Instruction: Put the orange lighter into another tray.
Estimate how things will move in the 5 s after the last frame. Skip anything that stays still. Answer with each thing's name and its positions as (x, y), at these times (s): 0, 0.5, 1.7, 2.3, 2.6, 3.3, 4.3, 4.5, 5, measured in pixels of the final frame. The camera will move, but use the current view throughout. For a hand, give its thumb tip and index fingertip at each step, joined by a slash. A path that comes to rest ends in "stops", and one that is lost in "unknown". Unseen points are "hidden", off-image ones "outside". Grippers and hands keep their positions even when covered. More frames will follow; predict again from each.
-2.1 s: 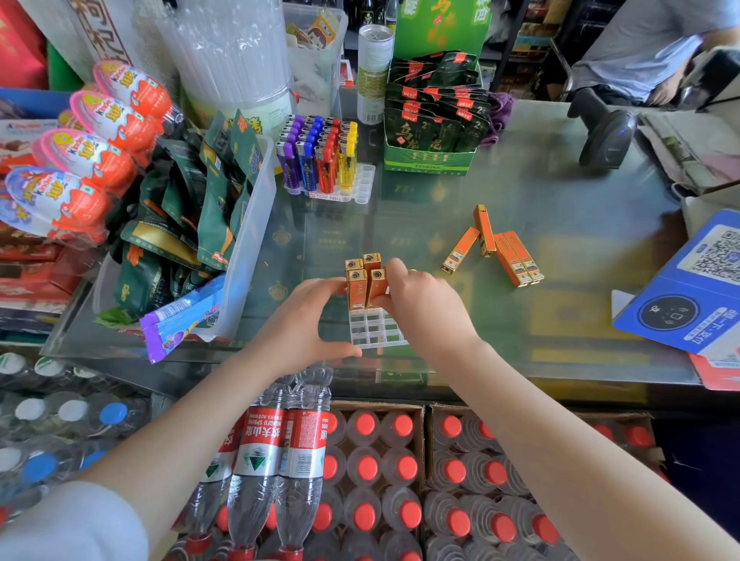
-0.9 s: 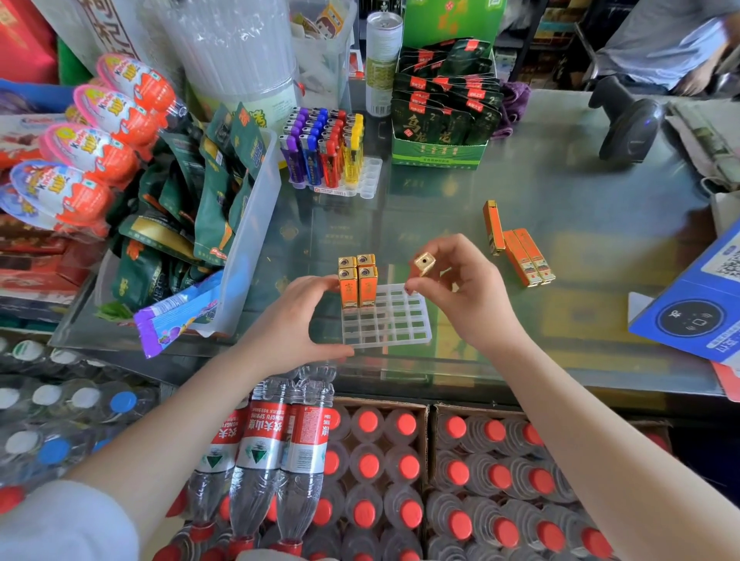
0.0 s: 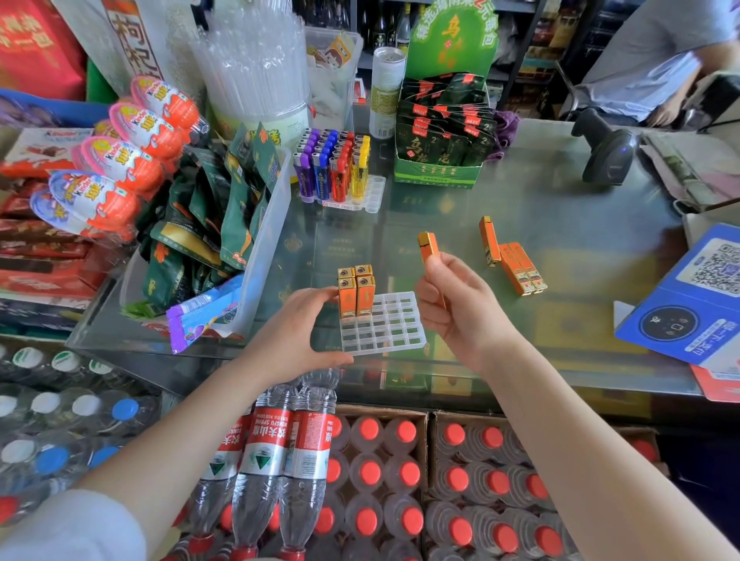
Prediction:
clear plastic grid tray: (383, 323) (381, 325) (375, 327) (369, 326) (390, 314) (397, 304) (381, 323) (380, 324) (384, 316)
orange lighter: (431, 257) (407, 272) (362, 308) (355, 298) stops
orange lighter: (489, 239) (489, 239) (489, 239) (489, 239) (489, 239) (480, 222) (381, 299) (372, 299) (375, 291)
left hand: (355, 354)/(349, 286) (357, 355)/(351, 287) (355, 354)/(349, 286) (358, 347)/(353, 282) (364, 342)/(359, 278) (370, 331)/(369, 271) (359, 346)/(350, 279) (360, 347)/(350, 279) (363, 340)/(358, 276)
right hand: (424, 258)/(423, 267) (392, 282)/(396, 266) (362, 313)/(364, 299) (369, 319)/(387, 321) (425, 261)/(438, 282) (483, 239)/(492, 231) (381, 304)/(379, 285) (374, 302)/(381, 282) (374, 291)/(383, 275)

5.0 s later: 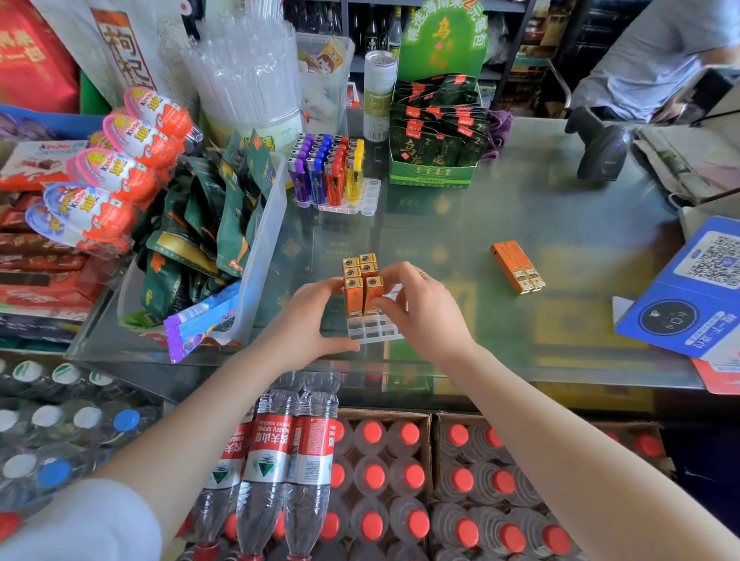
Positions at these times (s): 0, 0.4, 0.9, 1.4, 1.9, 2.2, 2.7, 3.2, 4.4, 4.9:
clear plastic grid tray: (383, 319) (401, 310) (397, 318) (386, 329) (384, 330) (379, 334) (371, 341) (362, 347) (383, 330) (383, 330)
orange lighter: (525, 266) (519, 256) (435, 271) (429, 283) (416, 286) (385, 315) (361, 327) (349, 331) (351, 322) (351, 322)
orange lighter: (512, 268) (508, 261) (433, 279) (426, 298) (416, 307) (403, 318) (403, 318) (403, 318) (420, 295) (406, 287)
left hand: (363, 344)/(356, 279) (376, 338)/(372, 274) (370, 344)/(366, 281) (360, 357)/(354, 290) (357, 360)/(347, 291) stops
right hand: (372, 294)/(381, 278) (501, 278)/(522, 260) (432, 284)/(435, 265) (432, 282)/(434, 273) (408, 294)/(406, 283) (381, 322)/(374, 307) (369, 323)/(363, 307) (354, 319)/(340, 305) (430, 295)/(433, 284) (414, 291)/(410, 284)

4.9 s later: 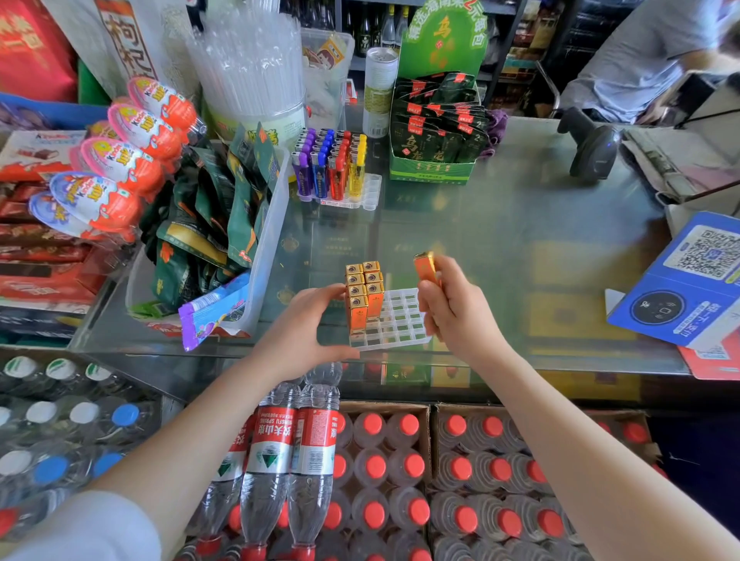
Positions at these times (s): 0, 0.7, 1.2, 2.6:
clear plastic grid tray: (388, 320) (382, 327) (374, 329) (341, 201)
orange lighter: (373, 279) (373, 279) (373, 279) (324, 162)
orange lighter: (357, 291) (357, 291) (357, 291) (309, 168)
orange lighter: (375, 300) (375, 300) hidden (324, 169)
orange lighter: (358, 313) (358, 313) (358, 313) (310, 188)
orange lighter: (427, 271) (388, 316) (377, 305) (318, 141)
left hand: (363, 350)/(355, 285) (365, 350)/(356, 286) (362, 345)/(352, 282) (318, 188)/(323, 160)
right hand: (420, 281)/(416, 275) (384, 321)/(387, 310) (374, 307)/(374, 279) (347, 228)/(368, 207)

